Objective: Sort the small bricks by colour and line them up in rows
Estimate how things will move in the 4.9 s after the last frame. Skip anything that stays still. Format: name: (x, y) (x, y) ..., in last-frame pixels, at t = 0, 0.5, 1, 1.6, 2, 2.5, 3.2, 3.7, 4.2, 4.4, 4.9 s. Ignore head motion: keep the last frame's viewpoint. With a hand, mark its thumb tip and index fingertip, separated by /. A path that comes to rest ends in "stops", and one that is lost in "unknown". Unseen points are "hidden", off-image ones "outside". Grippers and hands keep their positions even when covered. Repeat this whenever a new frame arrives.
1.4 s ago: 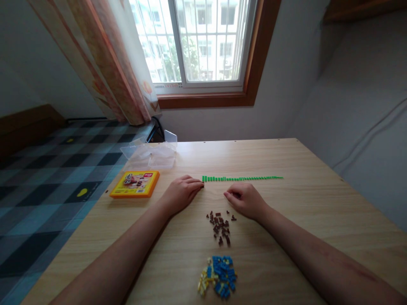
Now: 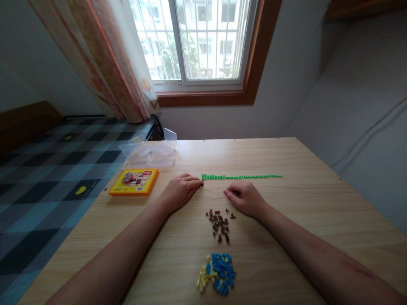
small brown brick: (217, 213) (217, 212) (218, 203) (215, 202) stops
small brown brick: hidden hidden hidden hidden hidden hidden hidden hidden (213, 208) (206, 198) (207, 197)
left hand: (200, 186)/(205, 185) (208, 207)/(214, 209) (202, 210)/(209, 216) (209, 209)/(211, 209) (211, 210)/(216, 211) (209, 200)/(210, 201) (212, 204)/(217, 203) (212, 229)/(218, 234) (210, 210)/(213, 213) (204, 199)/(206, 200) (206, 198)/(210, 198)
right hand: (226, 192)/(231, 200) (223, 211)/(218, 214) (222, 203)/(224, 209) (219, 222)/(217, 222) (224, 203)/(220, 207) (224, 202)/(220, 203) (225, 211)/(226, 215) (232, 195)/(233, 202) (231, 194)/(232, 202) (231, 193)/(232, 201) (225, 199)/(222, 202)

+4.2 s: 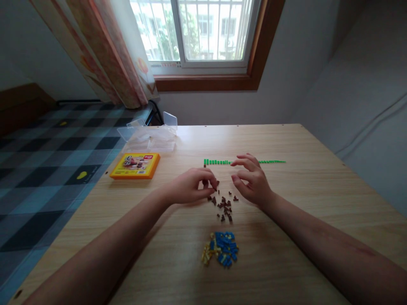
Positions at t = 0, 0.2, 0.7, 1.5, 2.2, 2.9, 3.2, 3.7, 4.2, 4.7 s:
small brown brick: (218, 182) (218, 182) (218, 182) (217, 184) (220, 176) (209, 170) stops
small brown brick: (215, 190) (208, 181) (209, 181) (208, 182) stops
left hand: (212, 192)/(215, 195) (206, 183)/(208, 184) (208, 181)/(212, 182) (207, 181)/(210, 183) (195, 165)/(196, 168) (201, 169)/(204, 169) stops
right hand: (234, 177)/(234, 185) (233, 176)/(234, 184) (227, 182)/(224, 185) (223, 185)/(219, 184) (221, 174)/(220, 176) (214, 171)/(209, 171) (212, 171)/(207, 171) stops

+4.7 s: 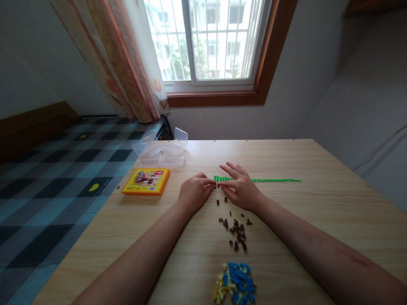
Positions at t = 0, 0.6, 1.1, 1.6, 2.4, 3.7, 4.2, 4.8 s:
small brown brick: (226, 200) (226, 200) (226, 200) (226, 200) (223, 188) stops
left hand: (214, 185)/(216, 184) (214, 183)/(215, 182) (214, 184)/(216, 184) (214, 184)/(216, 184) (219, 203)/(220, 204) (213, 185)/(216, 184) stops
right hand: (223, 187)/(217, 187) (223, 187)/(217, 187) (223, 187)/(217, 187) (226, 187)/(221, 188) (225, 187)/(224, 189) (224, 186)/(220, 187) (225, 185)/(221, 186) (223, 201)/(223, 202)

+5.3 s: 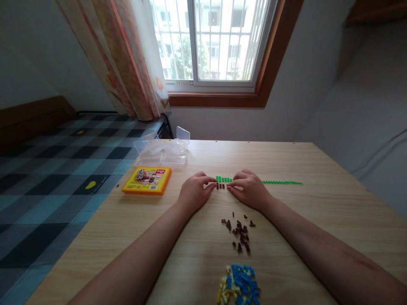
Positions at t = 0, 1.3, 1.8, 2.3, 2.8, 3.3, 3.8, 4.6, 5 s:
left hand: (215, 183)/(217, 182) (215, 183)/(216, 182) (224, 195)/(211, 202) (227, 195)/(217, 203) (228, 218)/(231, 221) (234, 222)/(236, 223) (241, 228)/(237, 228) (240, 234)/(246, 231) (237, 229)/(238, 227)
right hand: (229, 186)/(229, 190) (228, 186)/(227, 189) (231, 186)/(231, 190) (242, 198)/(240, 204) (243, 220)/(241, 226) (243, 224)/(239, 226) (241, 219)/(239, 222) (254, 206)/(249, 207) (257, 209)/(249, 211)

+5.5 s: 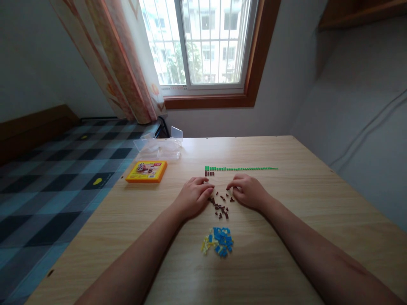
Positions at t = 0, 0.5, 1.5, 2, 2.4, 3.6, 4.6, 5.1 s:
small brown brick: (227, 188) (218, 187) (218, 187) (218, 187) (218, 187) (220, 175) (215, 174) (215, 174)
left hand: (211, 188)/(215, 188) (208, 200)/(215, 201) (205, 191)/(208, 194) (208, 196)/(201, 199) (210, 193)/(202, 199) (206, 188)/(210, 186) stops
right hand: (234, 189)/(227, 191) (229, 194)/(220, 196) (231, 197)/(223, 201) (237, 187)/(231, 191) (228, 189)/(220, 187) (222, 175)/(220, 176) (219, 177)/(215, 176) (221, 174)/(216, 174)

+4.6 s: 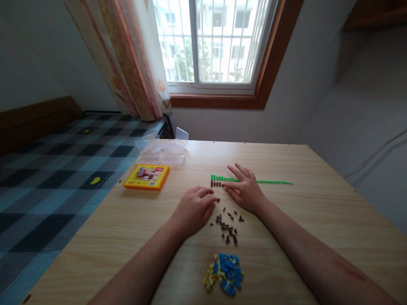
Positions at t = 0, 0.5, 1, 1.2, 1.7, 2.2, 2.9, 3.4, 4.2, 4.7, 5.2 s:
small brown brick: (218, 200) (218, 200) (218, 200) (218, 200) (224, 197) (226, 186) stops
left hand: (213, 204)/(219, 201) (213, 203)/(217, 202) (213, 204)/(217, 204) (214, 205)/(218, 204) (211, 204)/(216, 203) (209, 203)/(215, 200) (209, 202)/(215, 198) (209, 202)/(215, 199) (218, 210)/(227, 211) (212, 210)/(223, 214) (209, 204)/(211, 205)
right hand: (227, 188)/(222, 187) (229, 186)/(224, 185) (229, 187)/(223, 185) (228, 192)/(224, 193) (229, 196)/(225, 198) (229, 186)/(227, 186) (229, 185)/(226, 186) (230, 186)/(226, 186) (237, 182)/(233, 185) (239, 203)/(235, 206) (240, 216)/(236, 218)

